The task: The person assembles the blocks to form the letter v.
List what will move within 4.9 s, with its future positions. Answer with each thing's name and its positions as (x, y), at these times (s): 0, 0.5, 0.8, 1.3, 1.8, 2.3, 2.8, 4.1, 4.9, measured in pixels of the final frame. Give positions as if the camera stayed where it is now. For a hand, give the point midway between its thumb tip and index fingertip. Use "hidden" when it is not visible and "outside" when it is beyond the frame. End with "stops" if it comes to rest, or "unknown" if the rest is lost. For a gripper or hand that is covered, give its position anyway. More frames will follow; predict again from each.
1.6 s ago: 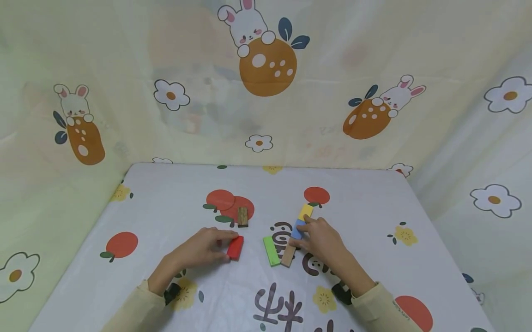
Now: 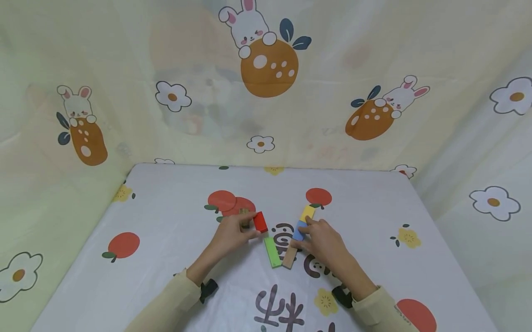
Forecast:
left hand: (268, 221) (268, 220) (269, 221) (269, 221) (273, 225) (274, 227) (274, 227) (260, 218) (252, 217)

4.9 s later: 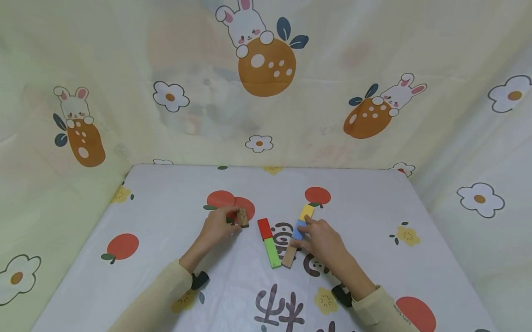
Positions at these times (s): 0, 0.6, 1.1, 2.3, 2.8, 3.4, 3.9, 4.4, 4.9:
dark brown wooden block: (243, 218) (243, 217) (242, 217) (242, 213) (244, 212) (247, 211) (252, 209) (258, 207) (260, 208)
left hand: (251, 216) (251, 216) (250, 214) (250, 211) (251, 210) (254, 208) (259, 208) (264, 206) (267, 207)

